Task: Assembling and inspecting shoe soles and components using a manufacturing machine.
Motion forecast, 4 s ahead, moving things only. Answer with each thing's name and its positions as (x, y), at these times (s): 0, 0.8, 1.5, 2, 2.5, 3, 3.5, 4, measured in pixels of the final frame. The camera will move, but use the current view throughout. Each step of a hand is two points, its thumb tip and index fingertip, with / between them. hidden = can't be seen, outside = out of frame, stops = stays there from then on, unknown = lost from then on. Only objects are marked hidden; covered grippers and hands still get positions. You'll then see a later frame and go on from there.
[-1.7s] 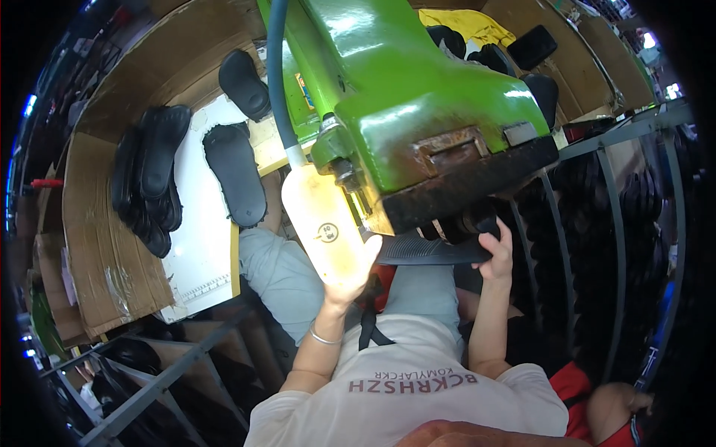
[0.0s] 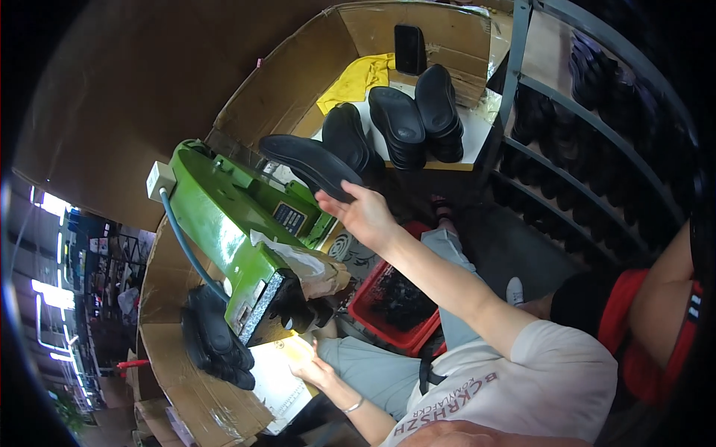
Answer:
black shoe sole: hidden (400, 311) (407, 318) (376, 311) (370, 317) (375, 329) (375, 339) (377, 329)
left hand: (293, 346)/(290, 343) (375, 341)/(372, 326) (379, 303)/(378, 301) (365, 331)/(349, 321) (361, 343)/(351, 334) (383, 359)/(378, 351) (369, 339)/(364, 338) (366, 318)/(361, 320)
right hand: (350, 185)/(335, 187) (456, 273)/(444, 275) (452, 332)/(438, 305) (423, 256)/(420, 234) (409, 257)/(407, 234) (374, 294)/(377, 273) (371, 299)/(375, 284) (385, 285)/(387, 269)

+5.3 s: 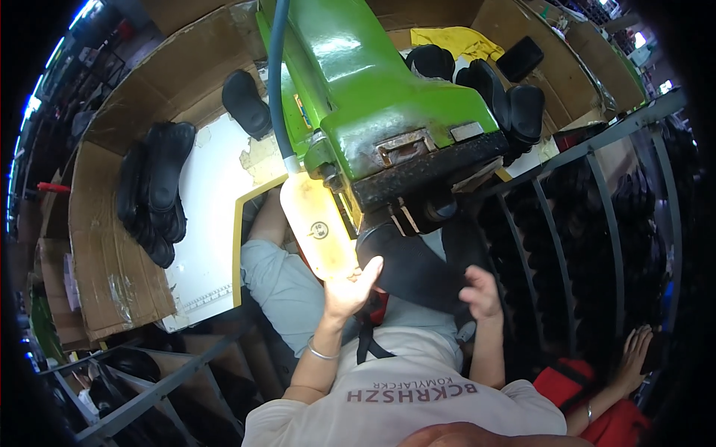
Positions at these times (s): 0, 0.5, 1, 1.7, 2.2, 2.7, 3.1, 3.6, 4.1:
black shoe sole: (414, 270) (398, 248) (402, 243) (375, 252) (368, 280) (471, 148) (429, 76) (433, 61) (433, 61)
black shoe sole: (246, 104) (246, 104) (246, 104) (246, 104) (246, 104) (262, 157) (279, 202) (301, 255) (410, 279)
left hand: (377, 261)/(368, 243) (343, 256)/(338, 237) (343, 263)/(330, 254) (303, 249)/(301, 234) (353, 315)/(335, 314) (259, 218)/(259, 206) (304, 281)/(291, 268) (270, 279)/(257, 262) (389, 266)/(374, 242)
right hand: (459, 297)/(458, 279) (458, 196)/(455, 190) (458, 211)/(461, 193) (429, 212)/(431, 195) (373, 238)/(376, 219) (538, 168)/(549, 159) (423, 114)/(447, 98) (366, 253)/(360, 255) (425, 297)/(424, 271)

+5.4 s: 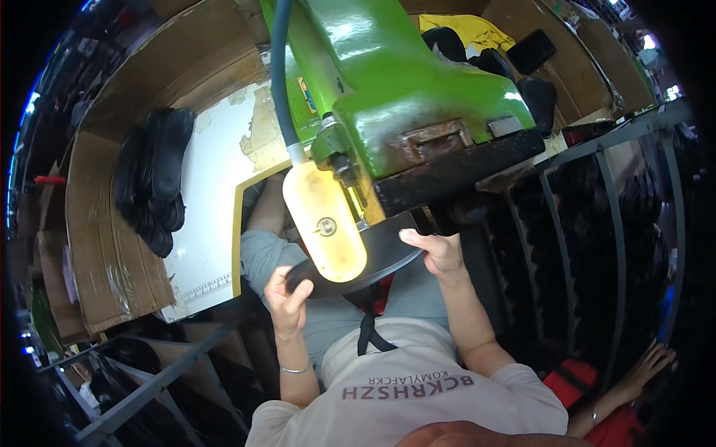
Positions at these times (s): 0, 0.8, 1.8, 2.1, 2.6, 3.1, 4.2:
black shoe sole: (367, 257) (386, 282) (428, 263) (430, 244) (334, 259) (399, 270) (541, 243)
left hand: (310, 281)/(300, 270) (359, 248)/(357, 243) (380, 247)/(375, 237) (373, 237)/(361, 231) (285, 261)/(277, 250) (405, 245)/(398, 227) (403, 224)/(415, 215)
right hand: (406, 236)/(414, 210) (388, 232)/(396, 220) (471, 293)/(471, 272) (493, 195)/(490, 184) (394, 227)/(409, 204) (408, 229)/(432, 217) (517, 233)/(521, 220)

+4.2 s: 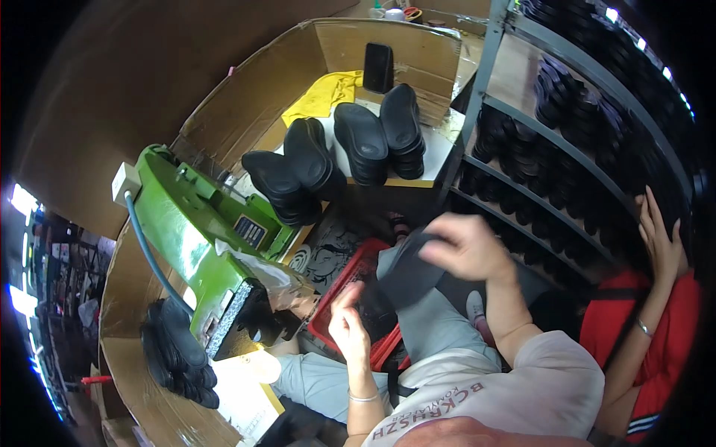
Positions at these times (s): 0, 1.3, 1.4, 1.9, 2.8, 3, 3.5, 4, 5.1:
black shoe sole: (181, 335) (267, 355) (330, 358) (382, 321) (348, 319) (335, 335) (353, 329) (352, 337) (349, 345)
left hand: (348, 304)/(357, 289) (285, 376)/(258, 365) (341, 389)/(316, 367) (362, 310)/(350, 299) (320, 343)/(302, 334) (307, 366)/(297, 358) (341, 320)/(335, 321) (332, 319)/(331, 323) (333, 337)/(327, 335)
right hand: (429, 253)/(429, 239) (365, 307)/(359, 297) (353, 321)/(343, 313) (412, 339)/(399, 321) (381, 271)/(375, 259) (359, 301)/(354, 284) (358, 280)/(358, 265) (354, 297)/(357, 281) (337, 316)/(340, 303)

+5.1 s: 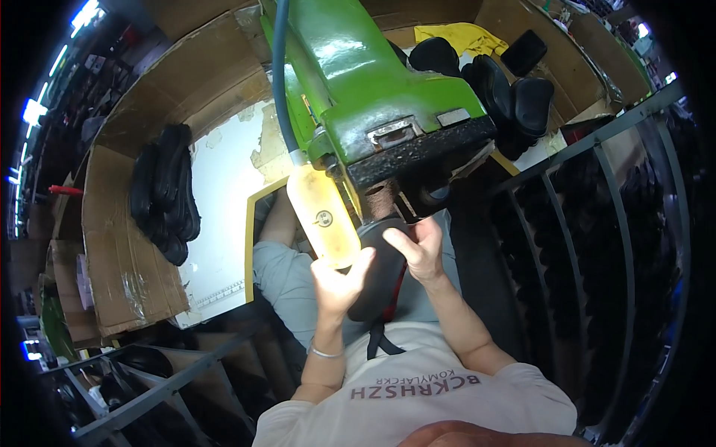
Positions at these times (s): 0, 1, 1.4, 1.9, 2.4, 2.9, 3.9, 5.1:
black shoe sole: (376, 268) (398, 243) (356, 245) (397, 260) (381, 266) (326, 281) (265, 140) (265, 140)
black shoe sole: (171, 165) (171, 165) (171, 165) (171, 165) (171, 165) (171, 165) (164, 181) (416, 268)
left hand: (368, 251)/(361, 246) (349, 249)/(342, 232) (297, 276)/(288, 269) (397, 268)/(387, 258) (364, 262)/(358, 254) (314, 276)/(306, 265) (184, 188)/(167, 196) (391, 243)/(387, 236)
right hand: (390, 232)/(397, 221) (462, 185)/(459, 173) (387, 236)/(404, 215) (391, 228)/(423, 210) (367, 236)/(397, 217) (338, 262)/(342, 248) (317, 224)/(316, 227) (443, 298)/(438, 271)

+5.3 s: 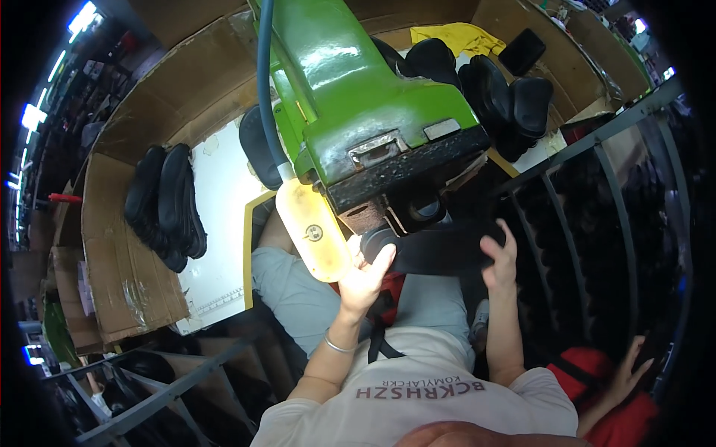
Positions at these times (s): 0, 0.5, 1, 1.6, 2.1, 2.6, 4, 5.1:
black shoe sole: (431, 250) (357, 258) (372, 276) (419, 247) (340, 271) (379, 265) (224, 180) (224, 180)
black shoe sole: (174, 190) (174, 190) (174, 190) (174, 190) (174, 190) (174, 190) (408, 279) (343, 269)
left hand: (390, 247)/(384, 240) (310, 269)/(302, 250) (379, 276)/(372, 261) (374, 250)/(362, 237) (309, 282)/(297, 282) (391, 291)/(382, 281) (413, 261)/(409, 256) (312, 287)/(309, 276)
right hand: (481, 243)/(485, 220) (422, 217)/(432, 189) (379, 240)/(388, 216) (474, 243)/(479, 232) (379, 245)/(383, 207) (377, 248)/(402, 220) (417, 311)/(412, 282) (411, 241)/(411, 212)

